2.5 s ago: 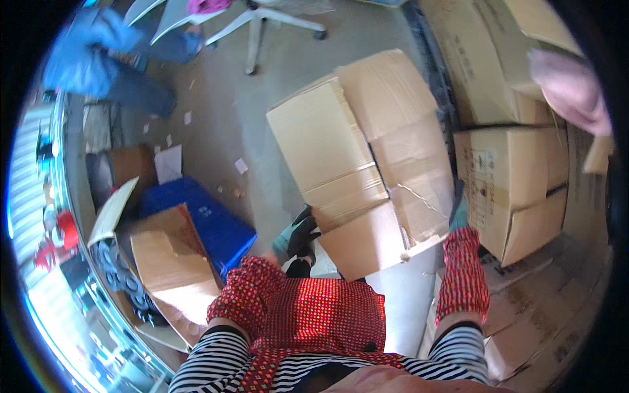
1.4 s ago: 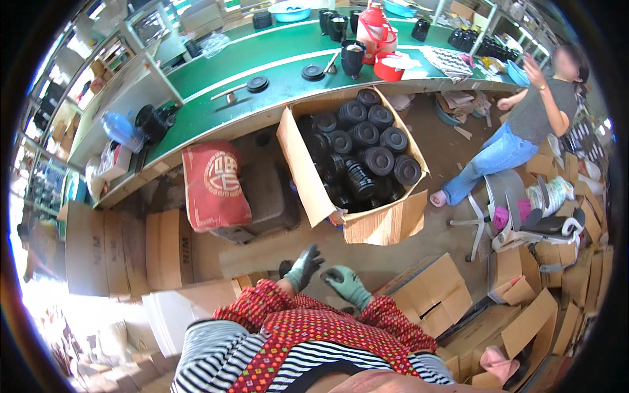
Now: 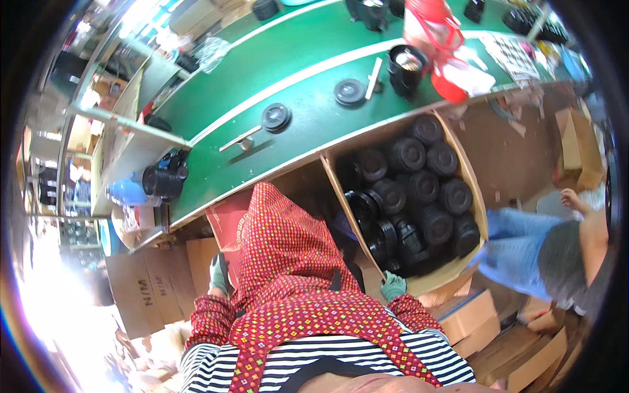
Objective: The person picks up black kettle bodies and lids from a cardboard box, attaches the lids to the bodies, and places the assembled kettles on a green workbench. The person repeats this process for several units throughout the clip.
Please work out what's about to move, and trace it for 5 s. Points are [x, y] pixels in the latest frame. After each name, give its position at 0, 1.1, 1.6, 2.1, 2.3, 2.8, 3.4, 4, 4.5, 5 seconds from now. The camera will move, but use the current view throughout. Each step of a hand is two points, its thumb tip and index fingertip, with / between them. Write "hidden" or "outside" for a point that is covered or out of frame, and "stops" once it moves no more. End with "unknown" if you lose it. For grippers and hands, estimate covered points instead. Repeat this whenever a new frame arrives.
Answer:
stack of black lids: [409, 239] [399, 239] [394, 238] [377, 224] [377, 224] [368, 222] [366, 214] [386, 223] [365, 171] [319, 94]
left hand: [222, 256]/[224, 256] [392, 225]/[396, 210] [393, 234]/[397, 212] [374, 222]/[389, 195] [373, 221]/[393, 205] [366, 230]/[386, 214] [354, 224]/[377, 194] [362, 223]/[382, 196] [331, 179]/[333, 128] [293, 102]/[289, 64]
right hand: [380, 282]/[385, 270] [406, 252]/[416, 251] [395, 238]/[402, 241] [396, 237]/[389, 234] [391, 225]/[395, 229] [380, 210]/[379, 210] [391, 211]/[396, 219] [405, 223]/[406, 219] [394, 198]/[406, 191] [354, 125]/[351, 115]

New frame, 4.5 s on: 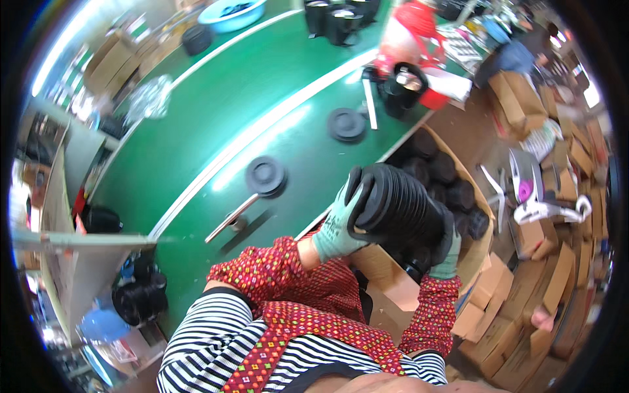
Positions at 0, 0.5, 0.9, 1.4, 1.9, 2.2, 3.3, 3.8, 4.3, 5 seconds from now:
stack of black lids: [401, 211] [319, 137] [326, 152] [316, 143] [322, 141] [326, 143] [314, 157] [316, 149] stops
short stack of black lids: hidden hidden hidden hidden hidden hidden [299, 119] [240, 147] [259, 144] [257, 134]
left hand: [378, 236]/[368, 179] [300, 157]/[280, 102] [304, 171]/[313, 126] [292, 142]/[282, 116] [295, 119]/[313, 114] [303, 129]/[307, 106] [279, 119]/[287, 110] [232, 155]/[240, 150] [251, 161]/[254, 144] [305, 135]/[296, 103]
right hand: [430, 224]/[435, 212] [355, 161]/[344, 150] [347, 155]/[347, 157] [349, 123]/[337, 117] [361, 125]/[352, 112] [367, 122]/[355, 113] [317, 122]/[340, 109] [253, 163]/[282, 143] [255, 161]/[276, 154] [337, 217]/[336, 208]

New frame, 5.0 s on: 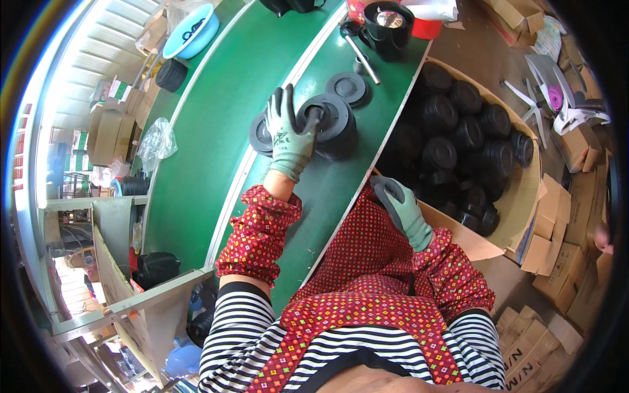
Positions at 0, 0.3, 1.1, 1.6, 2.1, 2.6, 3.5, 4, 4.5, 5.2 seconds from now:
short stack of black lids: [264, 135] [280, 132] [270, 129] stops
small black plastic ring: [316, 114] [316, 114] [316, 119] [384, 75] hidden hidden hidden hidden hidden hidden
black round lid: hidden [278, 127] [244, 168] [248, 146] [271, 126] hidden hidden hidden hidden hidden
stack of black lids: hidden hidden hidden hidden [446, 158] [446, 158] [428, 166] [428, 163] [435, 156] [442, 164]
left hand: [313, 116]/[290, 88] [289, 147]/[266, 106] [207, 182]/[238, 151] [261, 153]/[246, 130] [274, 141]/[256, 114] [435, 205]/[438, 173] [430, 189]/[445, 166] [425, 183]/[437, 157] [431, 180]/[440, 144] [447, 186]/[461, 154]
right hand: [376, 189]/[373, 179] [345, 136]/[345, 115] [315, 125]/[315, 116] [379, 62]/[376, 53] [445, 206]/[442, 197] [450, 184]/[449, 186] [437, 178]/[431, 175] [441, 164]/[430, 156] unknown

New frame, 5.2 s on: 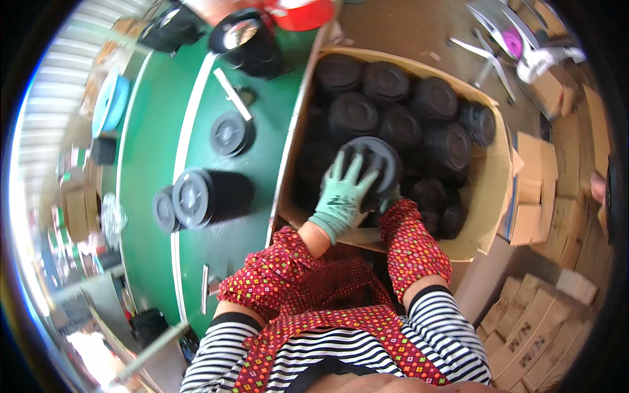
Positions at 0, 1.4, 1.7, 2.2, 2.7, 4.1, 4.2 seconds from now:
stack of black lids: [369, 172] [235, 231] [213, 231] [180, 263] stops
stack of black lids: [446, 146] [446, 146] [446, 146] [446, 146] [446, 146] [426, 139] [427, 140]
left hand: [371, 204]/[378, 164] [220, 290]/[191, 265] [206, 284]/[175, 256] [197, 299]/[148, 289] [312, 292]/[306, 274] [415, 158]/[431, 125] [414, 159]/[431, 126]
right hand: [383, 167]/[375, 158] [252, 219]/[252, 208] [230, 226]/[235, 223] [364, 270]/[350, 280] [496, 242]/[479, 226] [439, 151]/[428, 141] [435, 148]/[424, 139]

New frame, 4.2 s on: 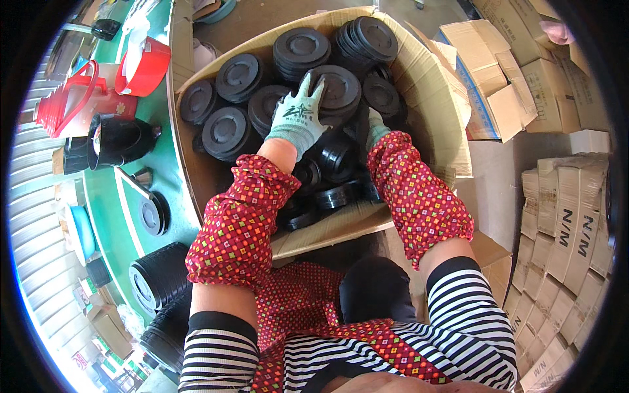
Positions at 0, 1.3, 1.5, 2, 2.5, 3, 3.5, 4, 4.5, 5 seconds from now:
stack of black lids: [167, 334] [167, 334] [167, 334] [167, 334] [167, 334] [167, 334] [167, 334] [167, 334] [161, 321] [165, 329]
stack of black lids: [332, 95] [332, 93] [326, 92] [323, 92] [341, 118] [198, 298] [195, 291] [175, 323] stops
left hand: [326, 124]/[322, 79] [330, 119]/[332, 74] [325, 118]/[325, 75] [325, 114]/[318, 70] [358, 172]/[335, 105] [237, 331]/[179, 319] [217, 317]/[178, 308] [215, 343]/[169, 346] [181, 324]/[152, 318] [172, 359]/[176, 376]
right hand: [358, 97]/[343, 95] [333, 129]/[340, 114] [336, 117]/[341, 113] [319, 108]/[320, 97] [402, 108]/[380, 101] [238, 221]/[226, 221] [237, 234]/[237, 220] [252, 240]/[254, 235] [303, 269]/[299, 259] [300, 274]/[294, 261]

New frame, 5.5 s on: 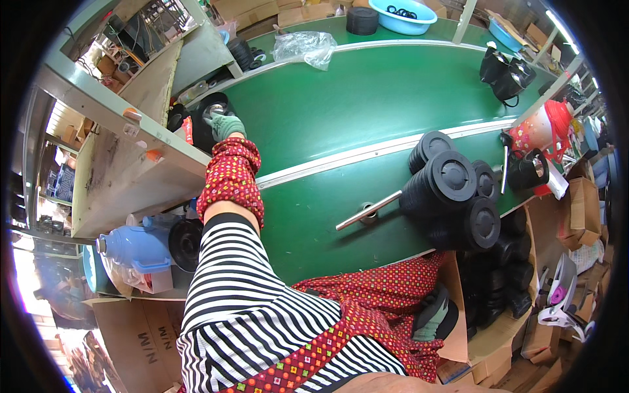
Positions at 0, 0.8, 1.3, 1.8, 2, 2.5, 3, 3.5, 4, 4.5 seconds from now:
glossy black kettle body: [211, 120] [414, 311] [413, 324] [385, 265] [380, 260] [409, 299] [403, 318] [429, 330] [435, 343] [424, 330]
black round lid: [483, 224] [483, 224] [483, 224] [482, 220] [478, 210] [450, 320] [445, 366] [452, 360] [456, 375] [452, 364]
left hand: [233, 112]/[211, 115] [370, 322]/[386, 318] [379, 305]/[405, 291] [380, 262]/[396, 252] [373, 257]/[388, 246] unknown
right hand: [442, 291]/[436, 284] [429, 307]/[435, 272] [451, 353]/[443, 318] [464, 237]/[491, 210] [458, 213]/[487, 189] [421, 330]/[467, 287] [407, 372]/[468, 337] [447, 371]/[480, 327] [454, 379]/[484, 335] [446, 373]/[480, 338]

